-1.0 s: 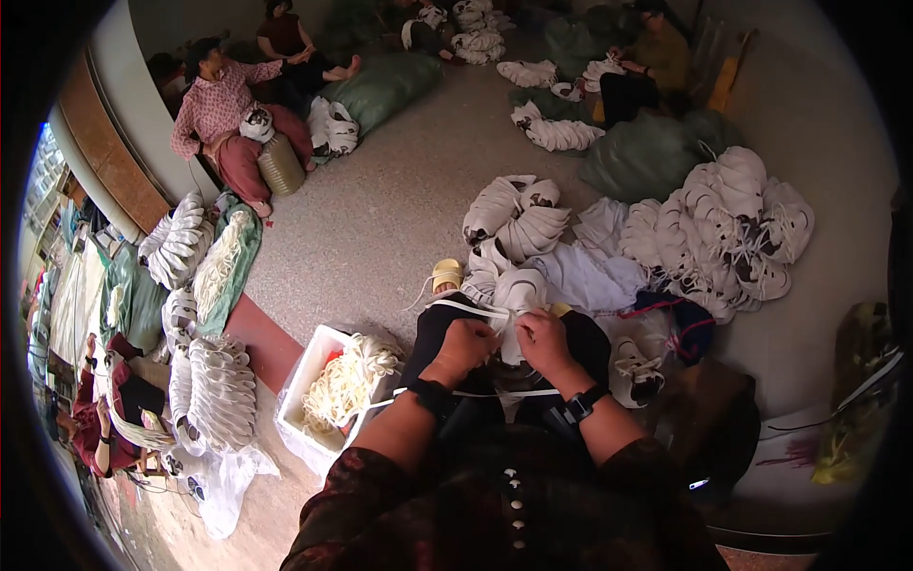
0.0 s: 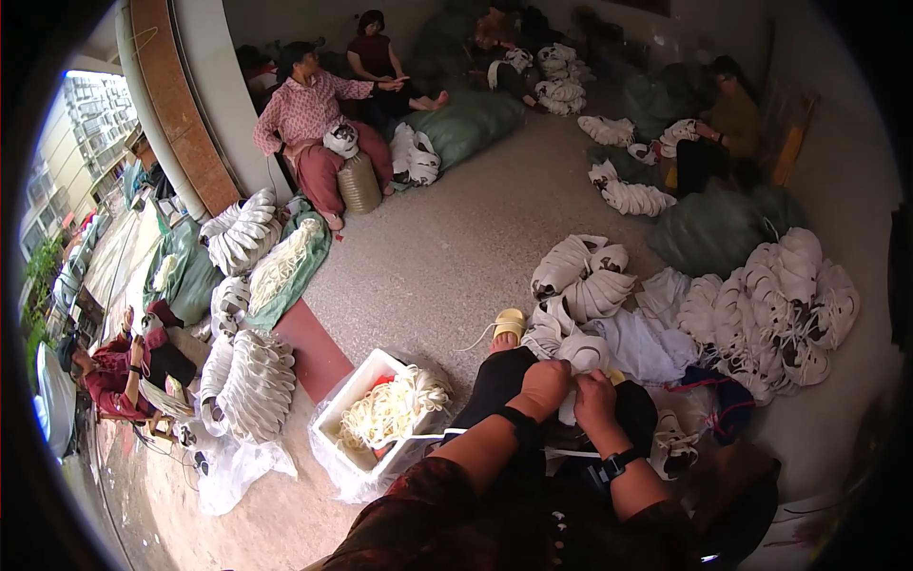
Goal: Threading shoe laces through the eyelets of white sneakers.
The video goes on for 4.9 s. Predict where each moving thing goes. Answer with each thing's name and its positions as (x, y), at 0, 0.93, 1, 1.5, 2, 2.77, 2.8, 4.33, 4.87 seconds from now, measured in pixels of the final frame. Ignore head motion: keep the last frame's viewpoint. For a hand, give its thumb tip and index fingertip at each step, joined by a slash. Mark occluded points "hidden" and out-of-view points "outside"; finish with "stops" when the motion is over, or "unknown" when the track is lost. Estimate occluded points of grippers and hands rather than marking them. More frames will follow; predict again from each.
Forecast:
white sneaker: (581, 365) (562, 373) (560, 377) (561, 392) (560, 388) (569, 385) (570, 386) (588, 377) (585, 373)
white shoelace: (573, 371) (559, 375) (567, 377) (604, 372) (574, 383) (576, 379) (576, 380) (588, 379) (588, 377)
left hand: (569, 376)/(564, 375) (550, 380)/(549, 377) (551, 381)/(548, 377) (579, 396)/(572, 390) (354, 364)/(345, 357) (565, 382)/(555, 379) (567, 383)/(557, 381) (569, 362)/(574, 357) (579, 378)/(577, 377)
right hand: (582, 387)/(577, 380) (566, 386)/(565, 385) (598, 378)/(596, 377) (649, 357)/(645, 365) (738, 425)/(739, 428) (589, 374)/(589, 384) (590, 372)/(589, 384) (599, 388)/(606, 391) (602, 381)/(604, 389)

